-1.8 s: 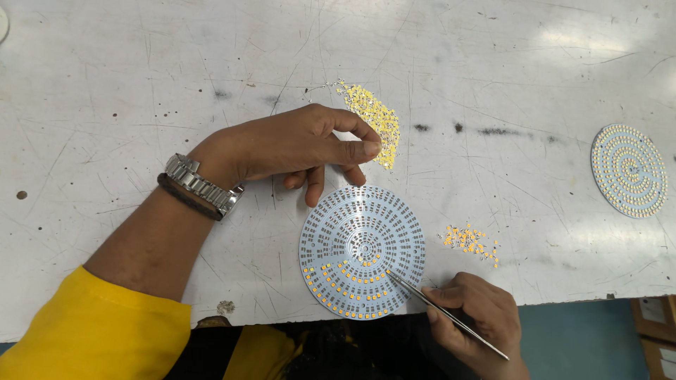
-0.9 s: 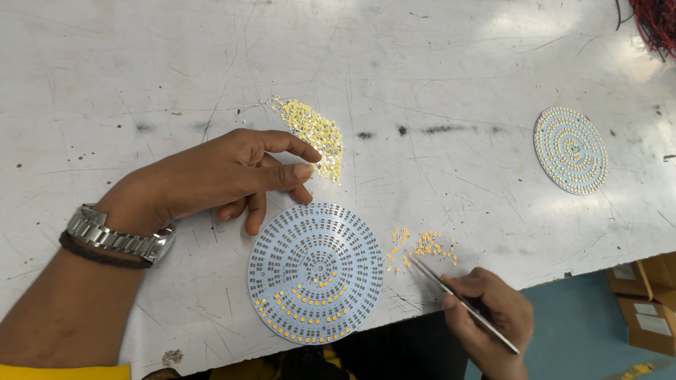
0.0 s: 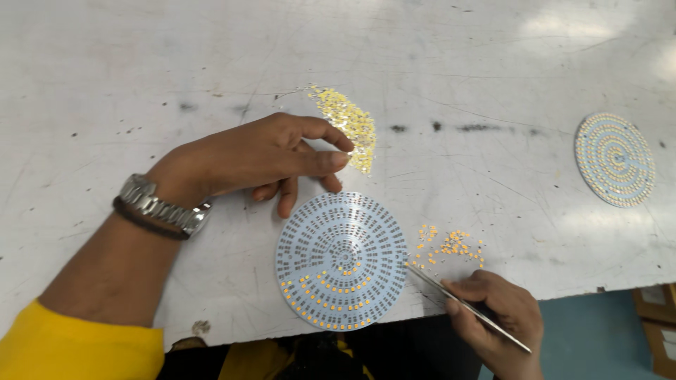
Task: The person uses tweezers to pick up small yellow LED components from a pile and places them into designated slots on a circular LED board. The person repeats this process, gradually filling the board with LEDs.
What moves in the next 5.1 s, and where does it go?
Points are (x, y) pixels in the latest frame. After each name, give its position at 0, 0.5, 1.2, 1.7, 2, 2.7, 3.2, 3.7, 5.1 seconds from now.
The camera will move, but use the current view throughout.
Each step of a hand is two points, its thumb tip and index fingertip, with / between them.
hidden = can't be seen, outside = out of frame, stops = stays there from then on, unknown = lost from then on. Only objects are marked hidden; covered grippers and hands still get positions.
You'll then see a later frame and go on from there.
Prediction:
metal tweezers: (469, 308) (439, 305) (475, 299) (473, 296) (475, 297) (431, 346) (464, 339) (472, 310) (411, 369)
right hand: (443, 299)/(447, 283) (418, 303)/(424, 289) (453, 291)/(460, 281) (452, 288)/(459, 274) (454, 287)/(460, 277) (409, 328)/(421, 325) (440, 312)/(449, 307) (454, 293)/(463, 285) (405, 351)/(413, 358)

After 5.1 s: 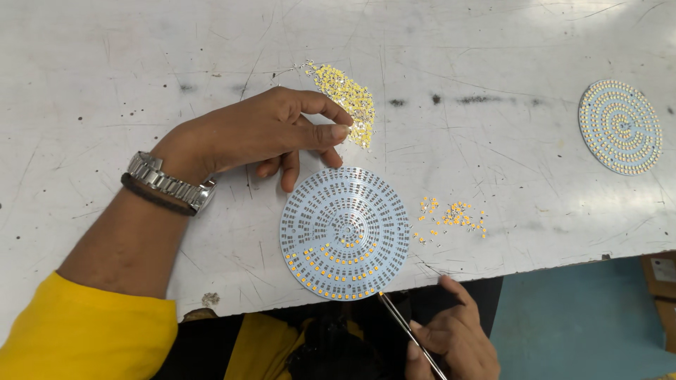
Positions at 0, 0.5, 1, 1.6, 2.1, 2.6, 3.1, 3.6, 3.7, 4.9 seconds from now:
metal tweezers: (417, 343) (415, 344) (466, 289) (465, 286) (464, 289) (433, 336) (491, 299) (480, 286) (479, 286) (483, 299)
right hand: (411, 326)/(419, 333) (405, 326)/(412, 325) (448, 275)/(456, 269) (446, 270)/(457, 264) (447, 276)/(457, 272) (417, 320)/(427, 318) (464, 277)/(474, 273) (461, 273)/(469, 265) (460, 272)/(468, 265) (457, 280)/(466, 276)

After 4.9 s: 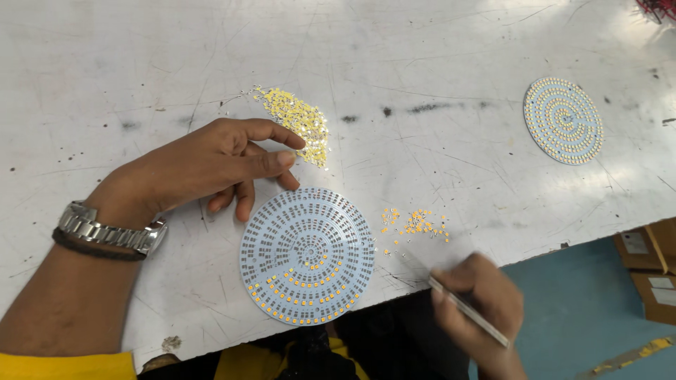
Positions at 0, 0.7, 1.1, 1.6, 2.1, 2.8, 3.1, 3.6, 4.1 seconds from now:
metal tweezers: (457, 300) (449, 286) (451, 295) (426, 323) (442, 288) (439, 293) (430, 316) (431, 315) (411, 282)
left hand: (292, 157)/(300, 149) (289, 160)/(302, 148) (292, 157)/(304, 144) (294, 156)/(303, 144) (288, 159)/(300, 147) (289, 157)/(302, 146) (288, 160)/(304, 143) (284, 157)/(296, 146) (144, 128)/(152, 78)
right hand: (431, 283)/(439, 278) (431, 272)/(440, 266) (428, 286)/(434, 280) (402, 315)/(412, 306) (421, 279)/(430, 269) (420, 288)/(425, 276) (407, 313)/(417, 301) (408, 307)/(416, 297) (395, 280)/(397, 267)

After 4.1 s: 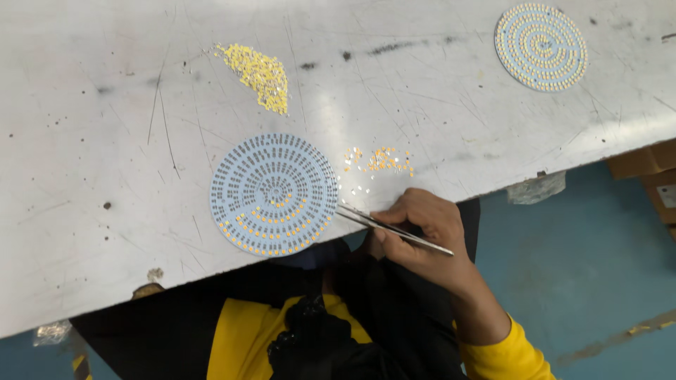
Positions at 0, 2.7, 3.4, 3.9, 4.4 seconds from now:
metal tweezers: (396, 230) (395, 197) (433, 188) (495, 190) (460, 212)
partly filled circular LED board: (275, 194) (275, 194) (269, 194) (230, 187) (243, 203)
left hand: (113, 90)/(120, 47) outside/(15, 172) (111, 211)/(145, 180) (137, 132)/(175, 121) (173, 52)/(221, 83)
right hand: (380, 230)/(381, 217) (381, 190)/(388, 176) (440, 182)/(411, 169) (488, 187)/(476, 170) (467, 211)/(443, 196)

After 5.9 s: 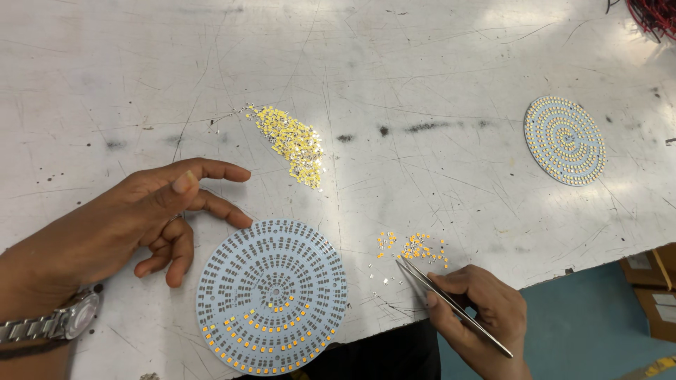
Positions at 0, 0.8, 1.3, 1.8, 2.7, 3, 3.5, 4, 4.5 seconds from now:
metal tweezers: (454, 306) (391, 355) (449, 335) (436, 318) (417, 304) (419, 301) (394, 304) (395, 307) (416, 323)
left hand: (202, 160)/(244, 178) (222, 165)/(262, 156) (218, 165)/(258, 165) (211, 163)/(235, 173) (202, 168)/(237, 172) (199, 160)/(235, 164) (191, 155)/(225, 148) (196, 161)/(226, 147) (226, 169)/(253, 159)
right hand: (431, 288)/(440, 280) (367, 338)/(379, 331) (418, 303)/(428, 297) (425, 295)/(435, 293) (395, 293)/(403, 278) (395, 286)/(403, 277) (374, 293)/(379, 283) (370, 297)/(375, 287) (387, 310)/(395, 300)

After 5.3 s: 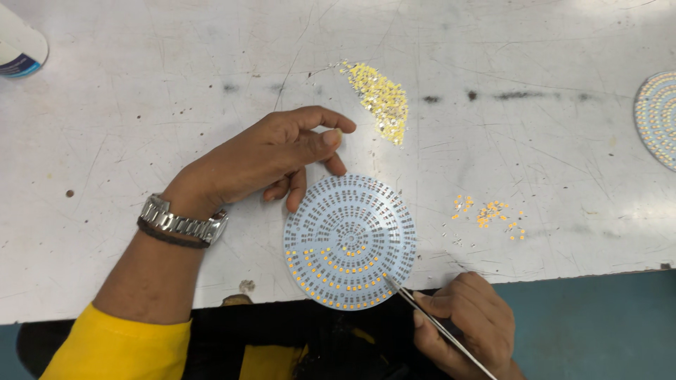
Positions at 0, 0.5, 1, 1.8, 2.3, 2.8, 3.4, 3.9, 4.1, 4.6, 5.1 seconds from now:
metal tweezers: (443, 330) (537, 294) (514, 287) (449, 310) (454, 310) (497, 273) (484, 267) (490, 275) (467, 322) (453, 338) (448, 334)
left hand: (336, 135)/(349, 134) (322, 139)/(337, 140) (310, 140)/(325, 142) (331, 140)/(344, 137) (335, 137)/(346, 136) (333, 146)/(345, 138) (329, 157)/(344, 144) (332, 151)/(348, 140) (337, 149)/(351, 139) (344, 147)/(355, 136) (337, 141)/(349, 134)
right hand: (413, 307)/(424, 299) (513, 269)/(520, 265) (489, 268)/(499, 258) (425, 300)/(430, 287) (430, 294)/(438, 282) (474, 259)/(481, 247) (460, 253)/(469, 238) (463, 267)/(468, 253) (439, 301)/(449, 291) (426, 317)/(437, 312) (421, 315)/(431, 306)

